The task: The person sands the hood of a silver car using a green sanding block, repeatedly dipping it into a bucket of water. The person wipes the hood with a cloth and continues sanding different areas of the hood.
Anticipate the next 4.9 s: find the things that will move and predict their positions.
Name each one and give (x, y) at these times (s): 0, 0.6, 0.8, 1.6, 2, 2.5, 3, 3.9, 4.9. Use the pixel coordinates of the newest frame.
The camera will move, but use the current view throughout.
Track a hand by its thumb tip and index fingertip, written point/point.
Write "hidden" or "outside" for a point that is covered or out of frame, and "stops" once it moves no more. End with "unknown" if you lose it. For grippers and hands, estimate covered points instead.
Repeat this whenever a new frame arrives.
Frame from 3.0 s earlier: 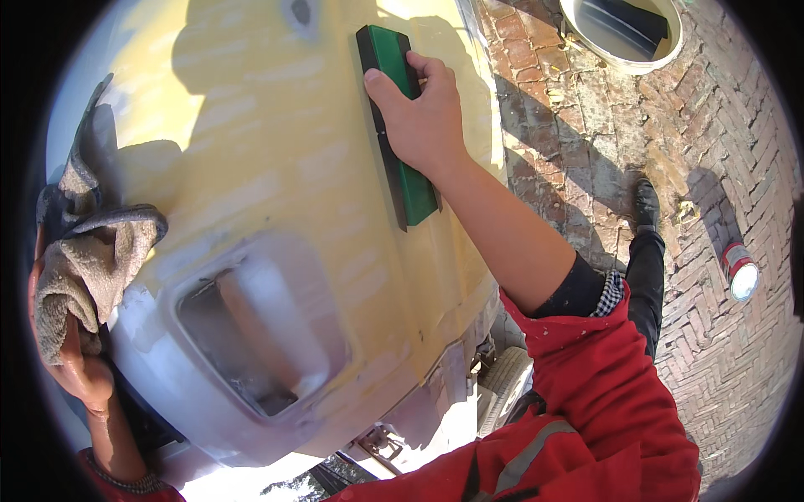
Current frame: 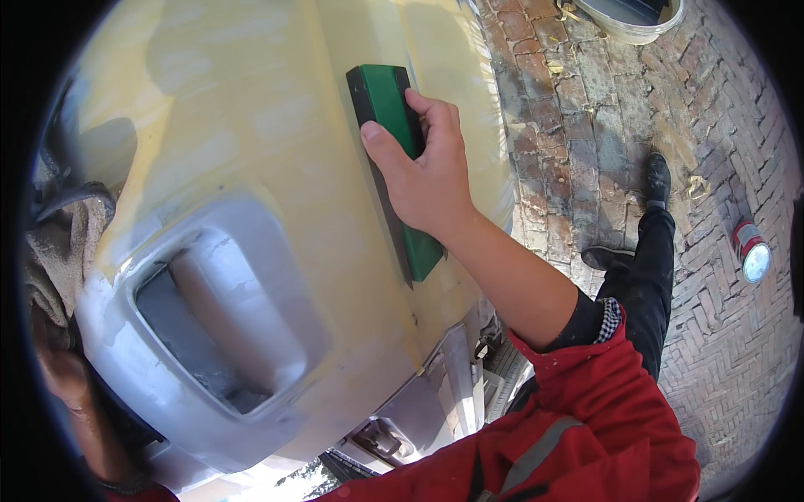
green sanding block: (396, 169) (429, 303) (422, 271) (389, 121) (376, 144) (388, 136) (384, 100) (392, 158) (416, 221)
gray and beige cloth: (65, 238) (66, 261) (68, 270) (71, 268) (71, 271) (67, 260) (66, 260) (75, 292) (71, 278)
right hand: (366, 136)/(408, 102) (416, 321)/(444, 270) (407, 287)/(438, 230) (358, 88)/(399, 62) (344, 125)/(387, 72) (358, 106)/(399, 74) (357, 68)/(396, 45) (369, 159)/(407, 102) (401, 224)/(432, 175)

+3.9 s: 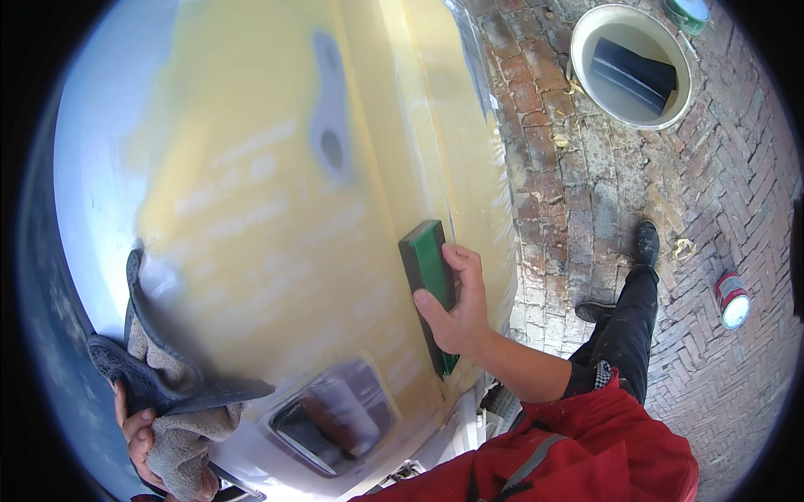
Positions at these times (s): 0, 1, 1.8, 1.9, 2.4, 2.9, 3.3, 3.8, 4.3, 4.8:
green sanding block: (431, 295) (441, 321) (397, 26) (407, 76) (451, 363) (428, 258) (425, 235) (421, 203) (415, 187) (403, 138)
gray and beige cloth: (166, 395) (164, 389) (209, 425) (208, 418) (169, 374) (136, 321) (146, 346) (159, 367) (167, 382) (175, 397)
left hand: (197, 477)/(134, 417) (191, 476)/(134, 419) (209, 475)/(186, 457) (204, 470)/(182, 455) unknown
right hand: (413, 294)/(441, 245) (429, 322)/(454, 283) outside (376, 33)/(410, 30) (438, 368)/(463, 329) (408, 243)/(436, 205) (402, 214)/(434, 182) (397, 180)/(428, 152) (388, 159)/(423, 132) (373, 100)/(411, 82)

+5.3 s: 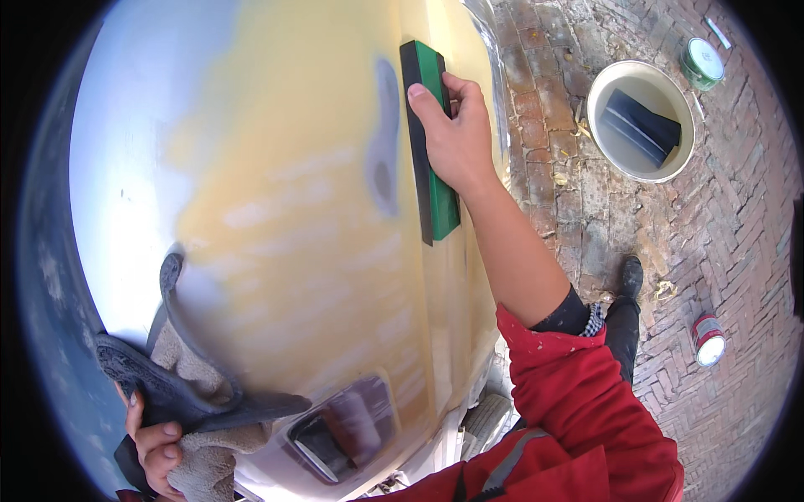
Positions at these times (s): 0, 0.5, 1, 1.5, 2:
green sanding block: (431, 141) (435, 121) (437, 102) (437, 33) (435, 25)
gray and beige cloth: (191, 402) (210, 409) (219, 412) (228, 414) (211, 413)
left hand: (219, 475)/(166, 439) (217, 459)/(193, 447) (227, 463)/(217, 456) (242, 482)/(240, 482) (223, 477)/(224, 469)
right hand: (411, 93)/(443, 87) (413, 59)/(442, 59) (417, 41)/(444, 42) outside outside

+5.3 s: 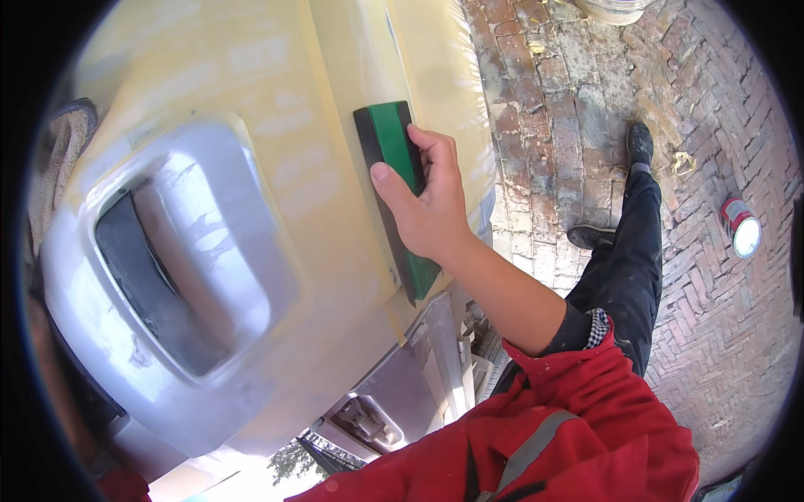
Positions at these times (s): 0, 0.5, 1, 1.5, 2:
green sanding block: (397, 198) (386, 154) (408, 242) outside (411, 2)
gray and beige cloth: hidden hidden (51, 219) (96, 298) (90, 294)
right hand: (379, 180)/(412, 138) (361, 125)/(396, 93) (395, 251)/(422, 198) unknown

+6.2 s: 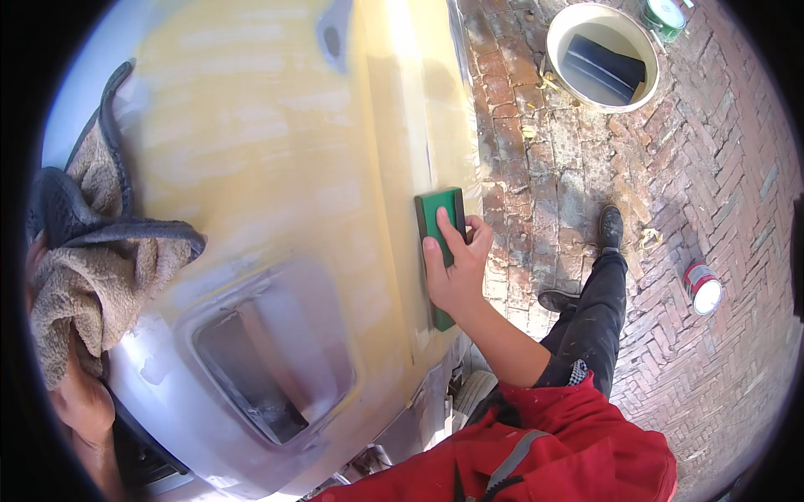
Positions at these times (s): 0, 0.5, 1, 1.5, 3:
green sanding block: (441, 257) (421, 52) (432, 139) outside outside
gray and beige cloth: (98, 251) (118, 324) (72, 169) (75, 167) (82, 151)
left hand: (57, 351)/(45, 291) (132, 429)/(75, 378) unknown
right hand: (424, 229)/(437, 196) (400, 14)/(416, 2) (412, 116)/(425, 87) outside outside

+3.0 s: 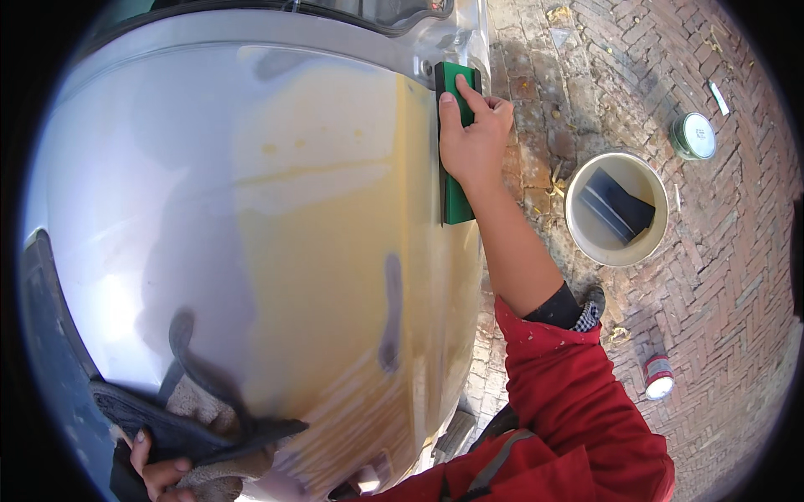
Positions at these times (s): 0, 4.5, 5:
green sanding block: (457, 143) (470, 437) (539, 411)
gray and beige cloth: (195, 424) hidden (433, 392)
right hand: (442, 110)/(457, 89) (462, 435)/(472, 419) (551, 389)/(541, 378)

